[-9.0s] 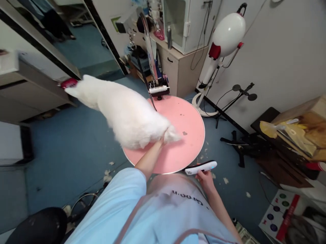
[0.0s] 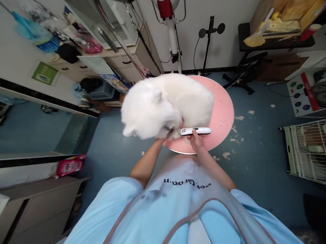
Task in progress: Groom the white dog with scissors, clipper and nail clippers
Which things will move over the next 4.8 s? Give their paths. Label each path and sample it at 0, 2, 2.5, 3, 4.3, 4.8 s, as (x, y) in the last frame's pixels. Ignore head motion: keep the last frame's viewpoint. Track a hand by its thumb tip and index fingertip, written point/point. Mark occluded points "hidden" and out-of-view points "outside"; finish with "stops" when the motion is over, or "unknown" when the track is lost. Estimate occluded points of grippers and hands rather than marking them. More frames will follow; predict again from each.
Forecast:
black and white electric clipper: (196, 131) (190, 135) (186, 137) (185, 137) (179, 134) (178, 136)
right hand: (191, 129)/(192, 131) (186, 133)/(186, 135) (184, 134)/(183, 136) (179, 139)/(179, 137) (171, 138)/(170, 132) (170, 138)/(171, 134)

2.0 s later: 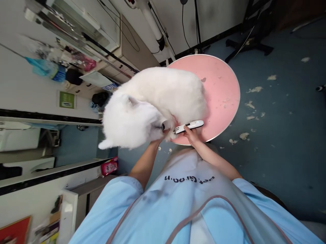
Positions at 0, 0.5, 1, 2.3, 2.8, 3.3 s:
black and white electric clipper: (190, 126) (186, 129) (183, 130) (175, 129) (174, 131) (172, 131)
fluffy white dog: hidden (157, 99) (156, 98) (151, 100) stops
right hand: (184, 126)/(186, 126) (182, 126)/(182, 128) (177, 134)/(177, 131) (168, 135)/(167, 128) (167, 135)/(168, 130) (165, 134)/(169, 128)

